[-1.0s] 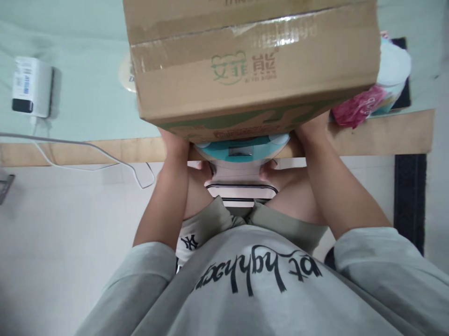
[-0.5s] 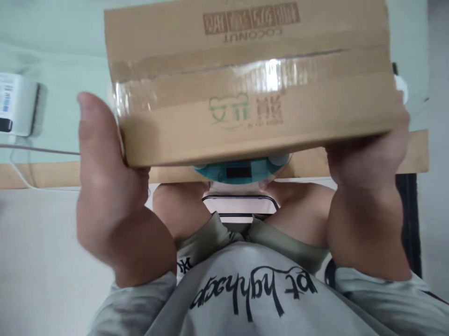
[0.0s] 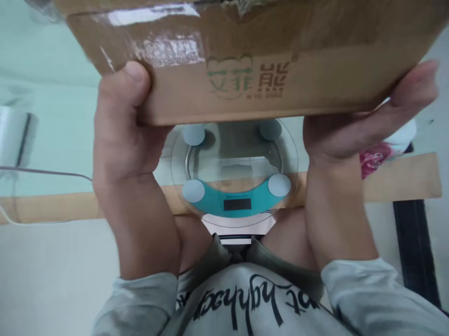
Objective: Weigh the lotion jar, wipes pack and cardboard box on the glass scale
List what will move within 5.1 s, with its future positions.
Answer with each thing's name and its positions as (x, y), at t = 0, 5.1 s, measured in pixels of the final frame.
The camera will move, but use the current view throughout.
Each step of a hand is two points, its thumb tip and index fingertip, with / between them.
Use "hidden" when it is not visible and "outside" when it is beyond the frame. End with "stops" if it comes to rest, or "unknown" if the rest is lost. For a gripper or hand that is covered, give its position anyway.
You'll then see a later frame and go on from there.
brown cardboard box: (253, 56) (231, 100)
left hand: (145, 34)/(155, 9) (203, 107)/(190, 133)

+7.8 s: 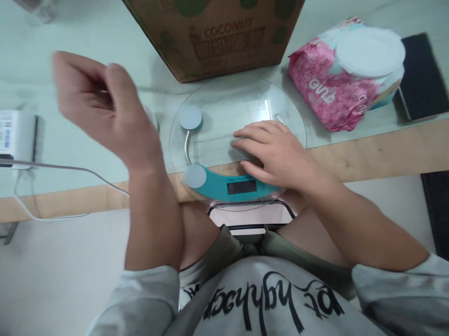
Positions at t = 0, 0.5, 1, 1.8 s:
Dove lotion jar: (150, 119) (128, 116) (170, 121) (259, 132)
left hand: (108, 56)/(123, 99) (145, 131)/(107, 90) unknown
right hand: (242, 159)/(233, 147) (242, 158)/(234, 148) (272, 119)/(271, 89) (290, 104)/(270, 100)

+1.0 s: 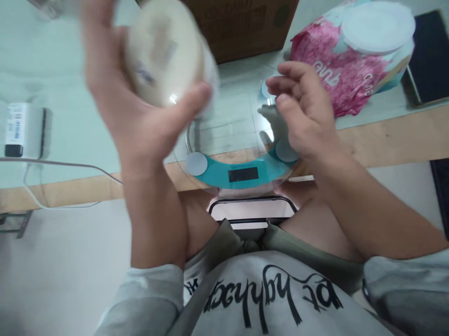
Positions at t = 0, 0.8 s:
Dove lotion jar: (173, 109) (259, 117)
right hand: (272, 102)/(272, 72) (290, 84)/(270, 84)

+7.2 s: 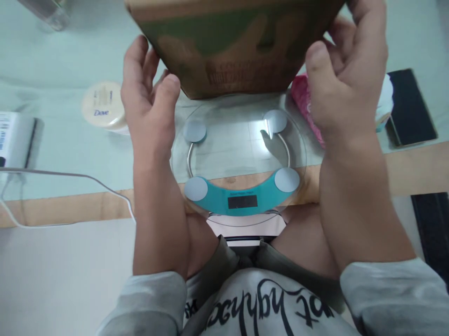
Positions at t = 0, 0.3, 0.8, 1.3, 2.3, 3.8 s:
brown cardboard box: (235, 45) (241, 72) stops
pink wipes pack with white lid: (344, 105) (344, 105) (356, 98) (244, 156) (245, 150) (319, 119)
left hand: (178, 78)/(154, 41) (200, 103)/(194, 120) (217, 110)/(204, 126) (174, 76)/(171, 119) unknown
right hand: (312, 41)/outside (346, 82)/(380, 32) (345, 101)/(402, 61) (264, 167)/(246, 135) (263, 123)/(248, 122) (313, 134)/(342, 98)

